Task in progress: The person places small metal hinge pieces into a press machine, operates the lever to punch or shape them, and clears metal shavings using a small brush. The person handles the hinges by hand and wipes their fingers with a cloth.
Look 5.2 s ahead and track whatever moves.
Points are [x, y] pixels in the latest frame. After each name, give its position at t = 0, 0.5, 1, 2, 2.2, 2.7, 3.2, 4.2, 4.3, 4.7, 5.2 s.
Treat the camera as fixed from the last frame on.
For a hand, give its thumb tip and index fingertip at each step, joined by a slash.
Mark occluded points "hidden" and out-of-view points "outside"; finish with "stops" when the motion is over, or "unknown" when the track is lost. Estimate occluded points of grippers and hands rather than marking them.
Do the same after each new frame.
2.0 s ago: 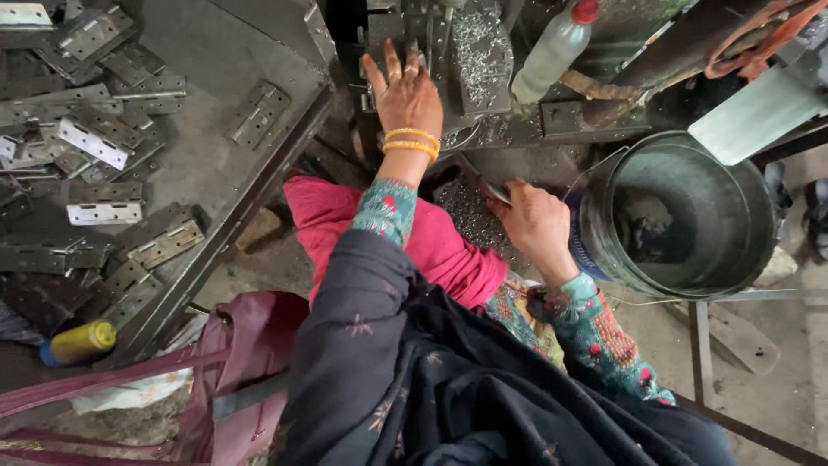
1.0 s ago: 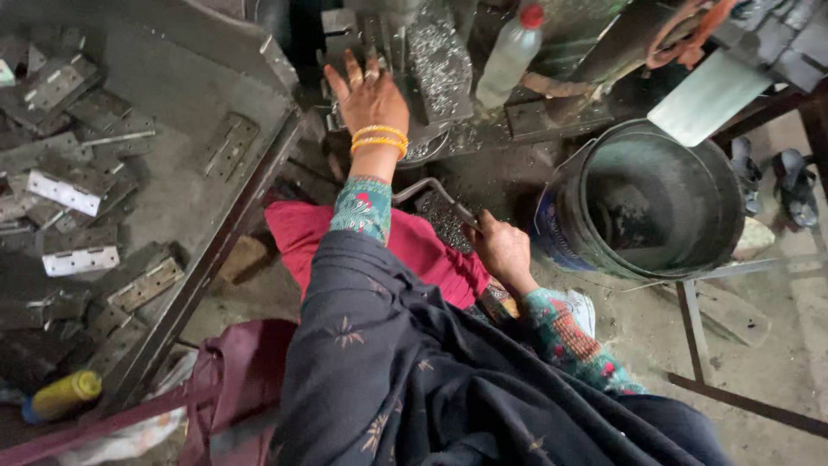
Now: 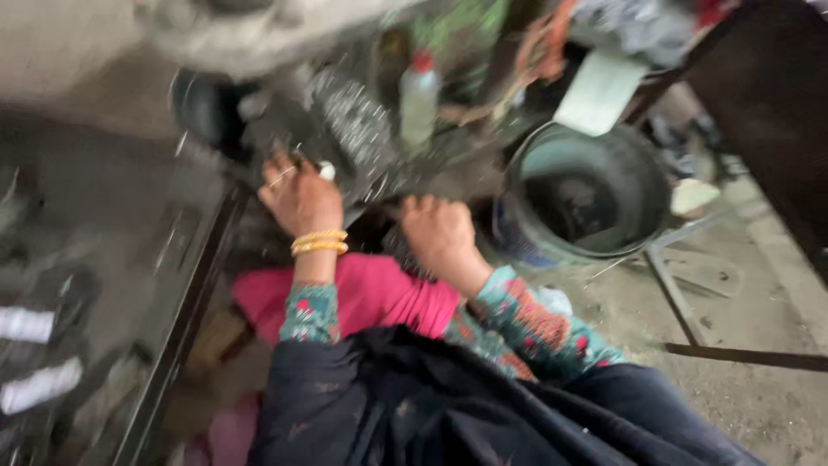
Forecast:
bent metal press lever: [388, 207] [408, 238] [407, 241] [404, 236] [406, 248] [374, 223] [373, 211] [370, 222] stops
steel hinge: [303, 158] [311, 159] [311, 156] [304, 147] [302, 138] hidden hidden hidden hidden hidden hidden
steel hinge: [170, 248] [170, 248] [170, 248] [170, 248] [170, 248] [163, 242] [140, 252] [138, 285] stops
left hand: [324, 176]/[303, 155] [329, 180]/[313, 164] [328, 182]/[311, 162] [316, 167]/[308, 152] [316, 156]/[306, 146] [167, 253]/[141, 238] [158, 267]/[107, 256] [77, 292]/[95, 273] [78, 289]/[95, 275] [131, 284]/[119, 278] [123, 286]/[106, 279]
right hand: [418, 223]/[419, 211] [430, 250]/[434, 229] [420, 258]/[434, 249] [424, 254]/[432, 237] [422, 267]/[436, 254] [388, 212]/[397, 210] [387, 197]/[400, 200] [375, 217]/[386, 213] stops

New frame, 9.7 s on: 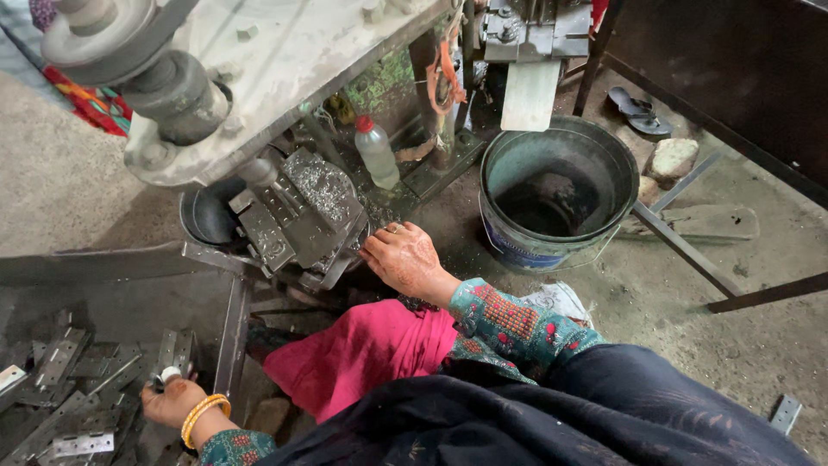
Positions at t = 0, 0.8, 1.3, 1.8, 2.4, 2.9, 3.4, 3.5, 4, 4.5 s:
steel hinge: [175, 357] [173, 350] [175, 334] [177, 332] [179, 332] [179, 335] [181, 336] [181, 336] [181, 336] [180, 329]
left hand: [170, 368]/[153, 366] [177, 371]/[157, 361] [188, 359]/[174, 347] [190, 356]/[177, 345] [193, 356]/[178, 345] [194, 359]/[180, 348] [196, 360]/[179, 347] [197, 359]/[180, 346] [197, 359]/[181, 349] [194, 351]/[178, 344]

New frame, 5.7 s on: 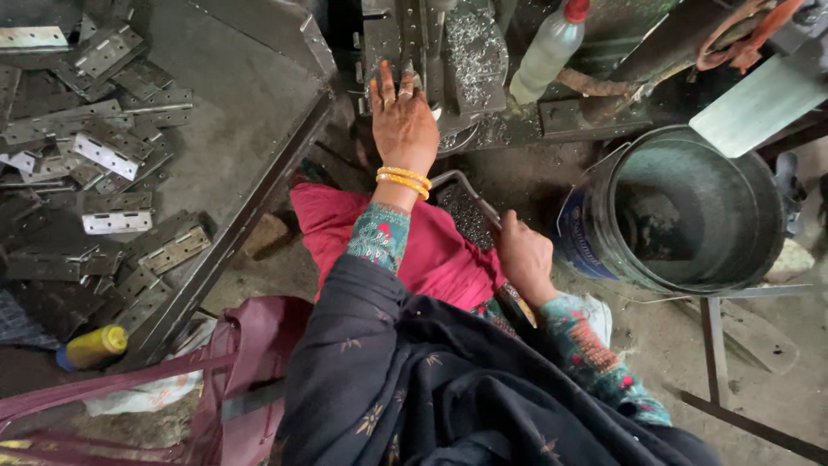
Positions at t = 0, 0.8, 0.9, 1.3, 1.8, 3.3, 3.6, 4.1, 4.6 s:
bent metal press lever: [479, 201] [478, 193] [481, 197] [478, 190] [484, 176] [486, 203] [485, 187] [483, 202] [477, 205]
steel hinge: [414, 80] [414, 58] [415, 52] [413, 32] [417, 129] [419, 76] [420, 72] [420, 62] [410, 59]
left hand: [424, 102]/[415, 86] [424, 78]/[415, 57] [425, 73]/[417, 48] [425, 53]/[417, 33] [446, 164]/[442, 139] [428, 106]/[419, 87] [429, 98]/[421, 83] [427, 86]/[417, 68] [426, 81]/[414, 66]
right hand: [494, 228]/[508, 222] [495, 221]/[513, 212] [494, 224]/[507, 210] [492, 218]/[505, 207] [495, 183]/[513, 176] [500, 231]/[513, 208] [499, 209]/[517, 189] [492, 226]/[510, 211] [490, 231]/[505, 223]

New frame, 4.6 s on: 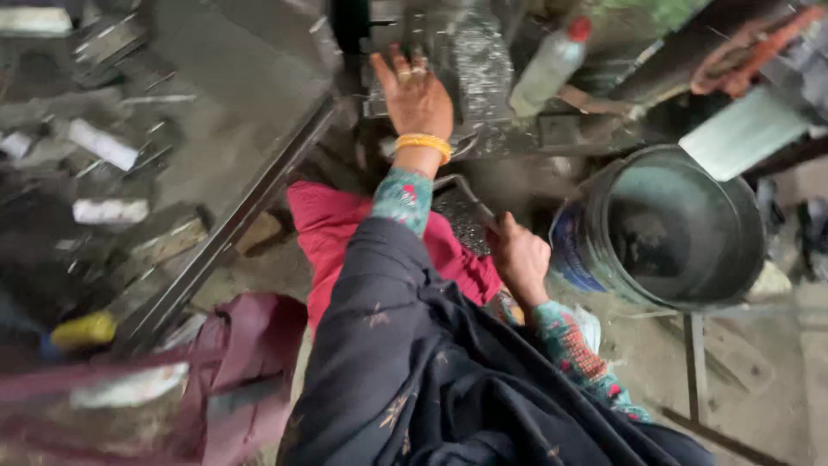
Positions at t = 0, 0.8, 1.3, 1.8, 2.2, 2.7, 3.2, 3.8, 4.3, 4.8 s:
bent metal press lever: [477, 206] [466, 181] [477, 184] [472, 177] [476, 176] [479, 178] [486, 180] [483, 176] [482, 190] [485, 183]
steel hinge with brassy sheen: [169, 241] [158, 215] [232, 157] [224, 153] [228, 146] [240, 138] [236, 146] [229, 159] stops
dark steel hinge: hidden hidden hidden [194, 155] [204, 144] [210, 137] [217, 113] [424, 98] [420, 78] [419, 57]
left hand: [433, 79]/[423, 64] [183, 219]/[161, 189] [250, 169]/[225, 134] [229, 166]/[202, 145] [232, 161]/[193, 138] [237, 153]/[207, 128] [234, 127]/[213, 112] [436, 124]/[431, 107] [432, 102]/[425, 86] [422, 74]/[421, 55]
right hand: [489, 232]/[504, 226] [495, 171]/[504, 172] [499, 177]/[512, 180] [499, 177]/[509, 176] [502, 176]/[512, 179] [501, 182]/[510, 183] [502, 183]/[512, 179] [494, 193]/[512, 191] [491, 212]/[512, 204] [493, 209]/[513, 204]

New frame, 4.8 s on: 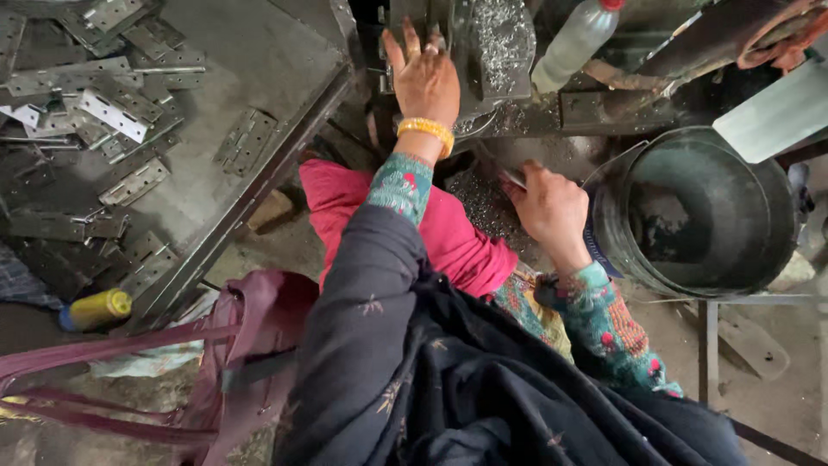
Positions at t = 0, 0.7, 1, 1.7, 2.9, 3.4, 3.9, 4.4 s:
bent metal press lever: [502, 171] [496, 180] [508, 159] [505, 153] [501, 182] [492, 189] [498, 185] [497, 185]
dark steel hinge: [437, 39] [440, 18] [445, 110] [443, 82] [444, 57] [438, 43] [445, 43] [437, 36]
left hand: [440, 57]/[439, 38] [446, 33]/[440, 14] [460, 139]/[453, 111] [452, 111]/[445, 88] [459, 99]/[441, 70] [447, 78]/[435, 50] [445, 74]/[437, 50] [443, 80]/[438, 59]
right hand: [510, 197]/[530, 192] [504, 206]/[522, 199] [530, 177]/[535, 169] [529, 168]/[538, 162] [520, 207]/[532, 198] [507, 220]/[517, 209] [515, 211]/[528, 203] [509, 207]/[524, 197]

